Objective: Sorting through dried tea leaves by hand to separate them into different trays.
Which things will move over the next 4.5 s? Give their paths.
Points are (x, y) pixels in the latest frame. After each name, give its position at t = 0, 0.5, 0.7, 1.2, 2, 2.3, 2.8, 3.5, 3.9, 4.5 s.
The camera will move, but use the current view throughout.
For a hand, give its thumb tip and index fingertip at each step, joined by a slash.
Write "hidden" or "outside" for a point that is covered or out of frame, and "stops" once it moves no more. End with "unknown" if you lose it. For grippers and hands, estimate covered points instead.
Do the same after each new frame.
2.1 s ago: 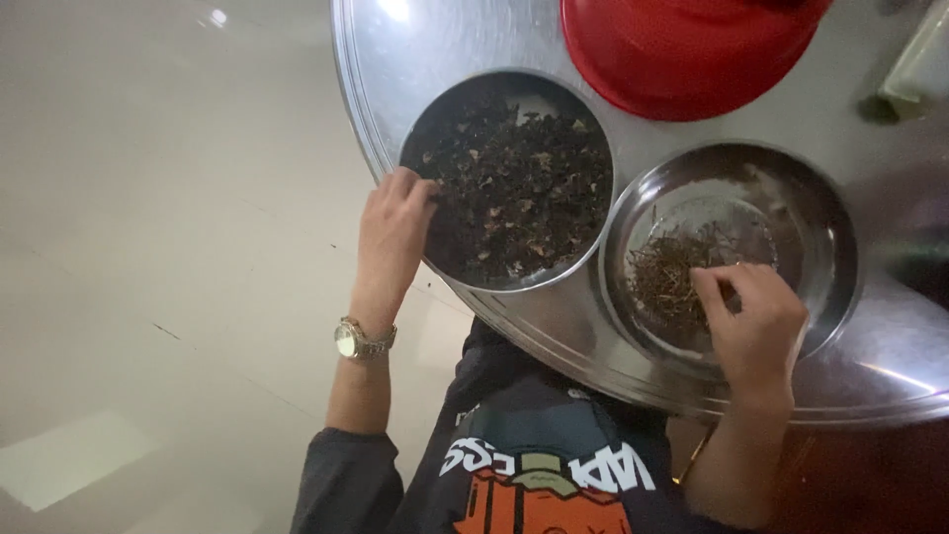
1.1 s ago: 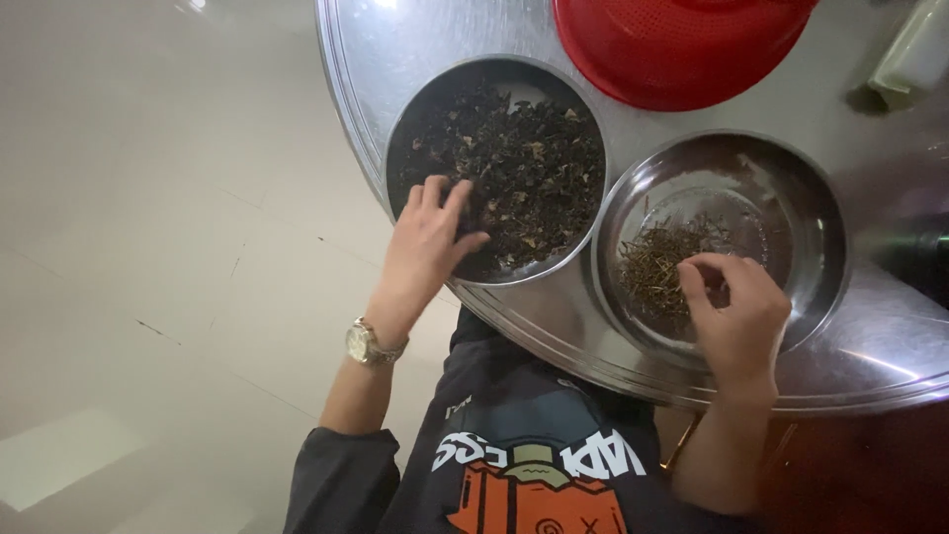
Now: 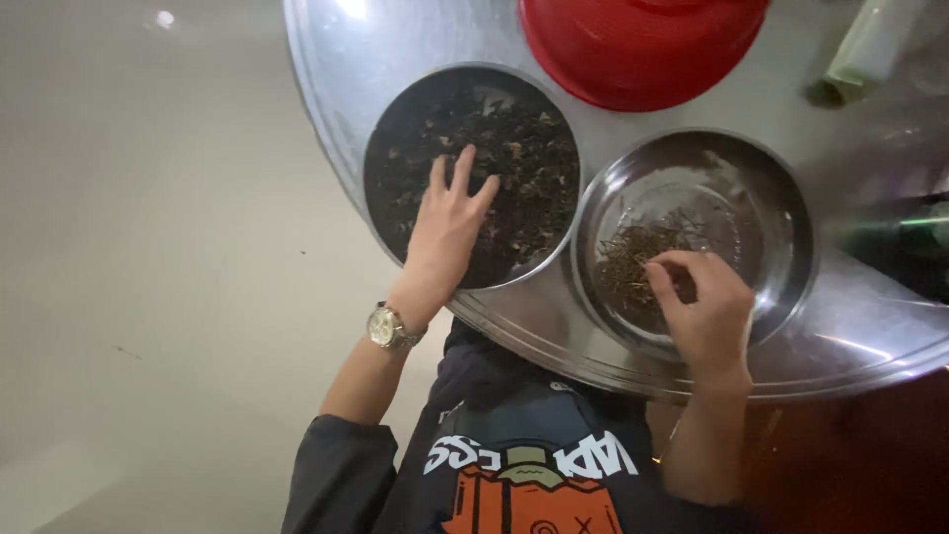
left hand: (475, 226)/(492, 184) (455, 183)/(475, 151) (455, 160)/(469, 120) (505, 212)/(511, 152) (471, 168)/(480, 122) (460, 221)/(462, 162) (493, 207)/(485, 164) (463, 172)/(476, 104) (441, 179)/(449, 170) (445, 194)/(465, 185)
right hand: (650, 261)/(655, 265) (644, 258)/(648, 262) (643, 258)/(648, 262) (640, 259)/(644, 262) (647, 283)/(656, 279) (649, 300)/(658, 296) (643, 289)/(649, 290) (655, 274)/(659, 282) (630, 254)/(634, 263) (625, 255)/(630, 263)

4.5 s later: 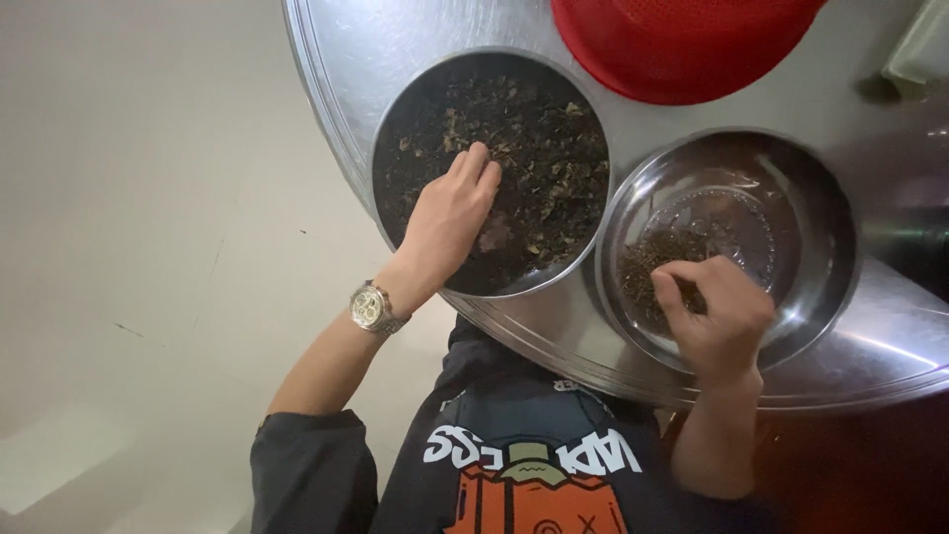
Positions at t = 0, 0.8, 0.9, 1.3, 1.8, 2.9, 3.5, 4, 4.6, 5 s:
left hand: (462, 194)/(485, 186) (462, 214)/(456, 199) (461, 212)/(456, 202) (460, 212)/(453, 206) (486, 219)/(480, 216) (536, 213)/(528, 213) (535, 198)/(530, 191) (530, 202)/(526, 196) (618, 289)/(620, 281) (539, 194)/(552, 184)
right hand: (658, 271)/(661, 277) (658, 284)/(671, 288) (660, 286)/(673, 291) (652, 302)/(664, 305) (613, 294)/(625, 289) (689, 268)/(684, 268) (689, 279)/(693, 274) (678, 283)/(683, 279) (622, 283)/(625, 282) (676, 278)/(683, 267)

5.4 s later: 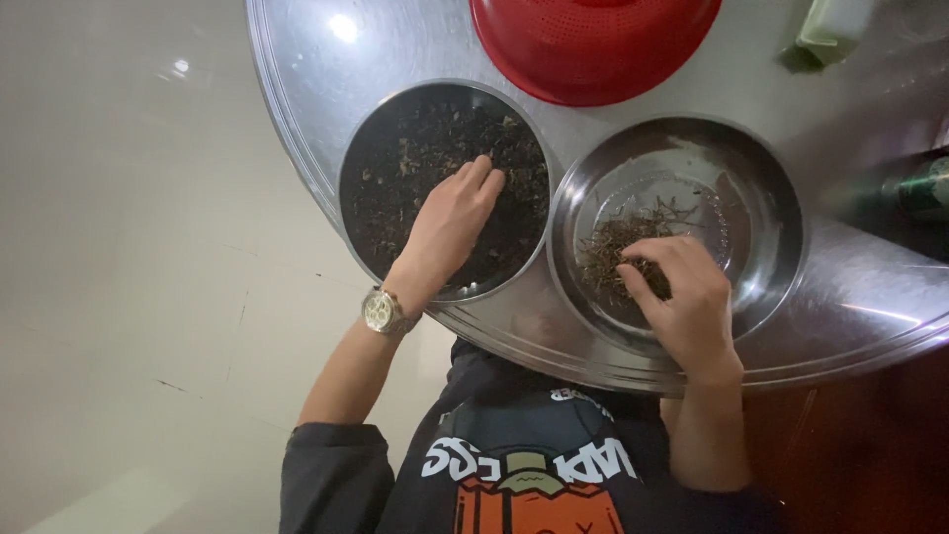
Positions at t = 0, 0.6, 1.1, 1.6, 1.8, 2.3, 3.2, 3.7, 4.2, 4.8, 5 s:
left hand: (484, 199)/(490, 190) (562, 272)/(569, 260) (422, 166)/(421, 162) (425, 173)/(416, 172) (427, 182)/(421, 178) (417, 185)/(409, 185) (426, 173)/(409, 161) (418, 187)/(404, 182) (423, 200)/(417, 196) (559, 288)/(569, 282) (584, 285)/(589, 278)
right hand: (617, 266)/(625, 257) (584, 274)/(585, 267) (617, 259)/(624, 260) (620, 257)/(629, 254) (615, 259)/(625, 255) (607, 262)/(618, 256) (605, 263)/(613, 258) (602, 264)/(613, 258) (600, 266)/(610, 259) (578, 280)/(581, 276) (589, 272)/(590, 271)

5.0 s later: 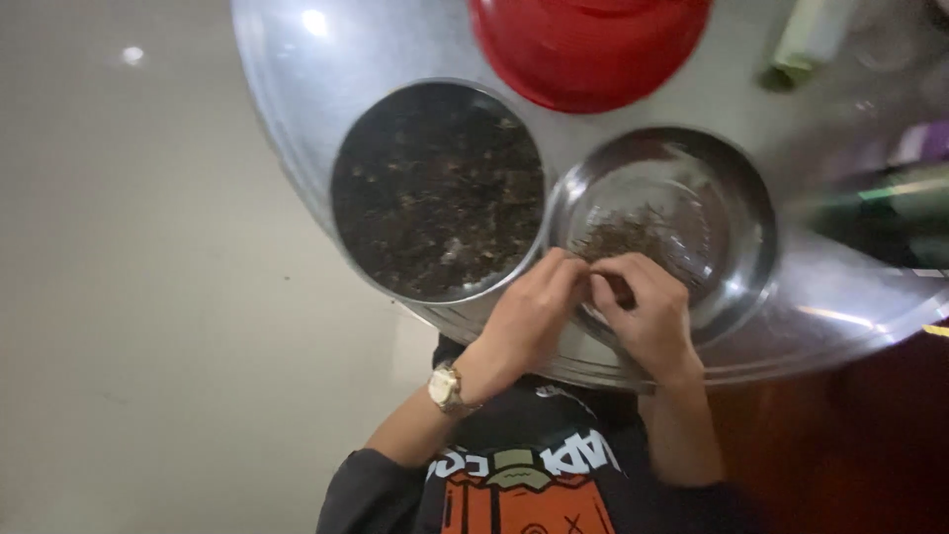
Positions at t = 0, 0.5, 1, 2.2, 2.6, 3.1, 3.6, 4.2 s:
left hand: (584, 283)/(590, 277) (609, 280)/(613, 274) (625, 281)/(631, 276) (451, 275)/(430, 257) (424, 303)/(399, 289) (425, 283)/(413, 276) (397, 203)/(385, 192) (395, 205)/(386, 190)
right hand: (589, 271)/(589, 270) (615, 271)/(612, 268) (638, 270)/(632, 266) (659, 273)/(662, 250) (501, 220)/(494, 192) (448, 176)/(437, 156) (456, 162)/(456, 151) (442, 158)/(441, 152)

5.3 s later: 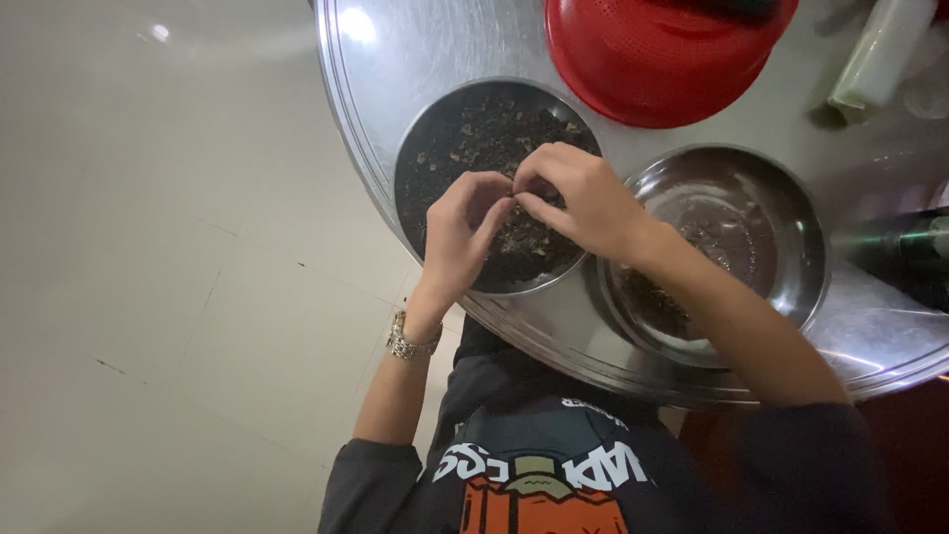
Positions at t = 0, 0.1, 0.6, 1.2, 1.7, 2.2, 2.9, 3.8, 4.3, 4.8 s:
thin dried tea stem: (513, 194) (515, 194) (515, 194) (548, 222) (721, 282) (689, 293) (669, 290) stops
left hand: (513, 199)/(511, 183) (512, 200)/(512, 187) (504, 199)/(508, 193) (544, 231)/(545, 216) (645, 300)/(692, 266) (459, 162)/(463, 163) (461, 166)/(466, 167) (470, 186)/(472, 176) (491, 169)/(494, 163) (491, 164)/(501, 145)
right hand: (520, 192)/(517, 189) (521, 194)/(519, 190) (528, 197)/(528, 192) (554, 220)/(557, 219) (727, 283)/(728, 284) (693, 298)/(694, 296) (673, 294)/(676, 291) (671, 292)/(675, 293) stops

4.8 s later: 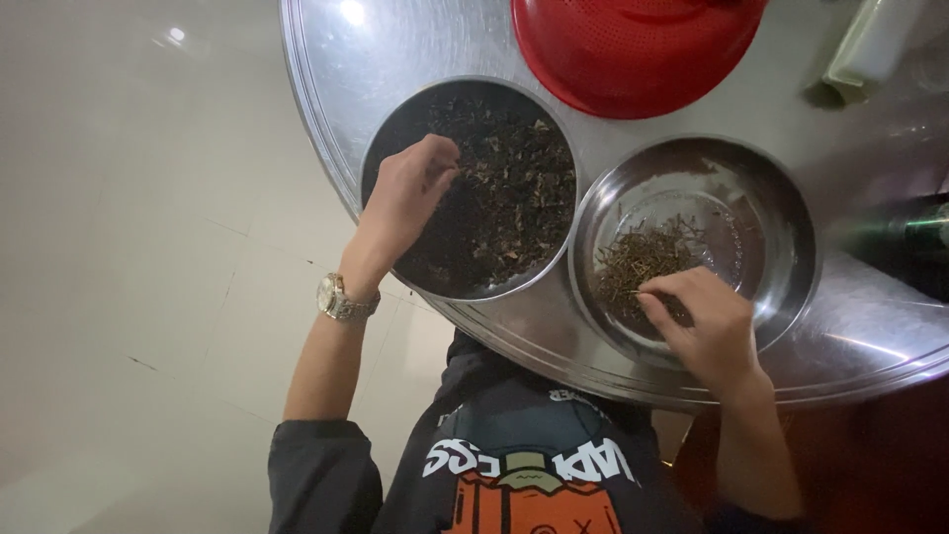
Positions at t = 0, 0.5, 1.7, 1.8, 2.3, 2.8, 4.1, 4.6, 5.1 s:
left hand: (448, 172)/(456, 152) (446, 159)/(447, 159) (441, 172)/(447, 163) (438, 176)/(444, 169) (436, 200)/(437, 198) (442, 203)/(441, 200) (600, 288)/(606, 288) (454, 266)/(413, 224) (433, 215)/(418, 200)
right hand: (636, 293)/(641, 292) (636, 293)/(641, 292) (635, 294)/(639, 295) (634, 295)/(638, 296) (631, 298)/(635, 297) (626, 297)/(631, 298) (624, 286)/(627, 293) (656, 284)/(657, 283) (649, 286)/(652, 284)

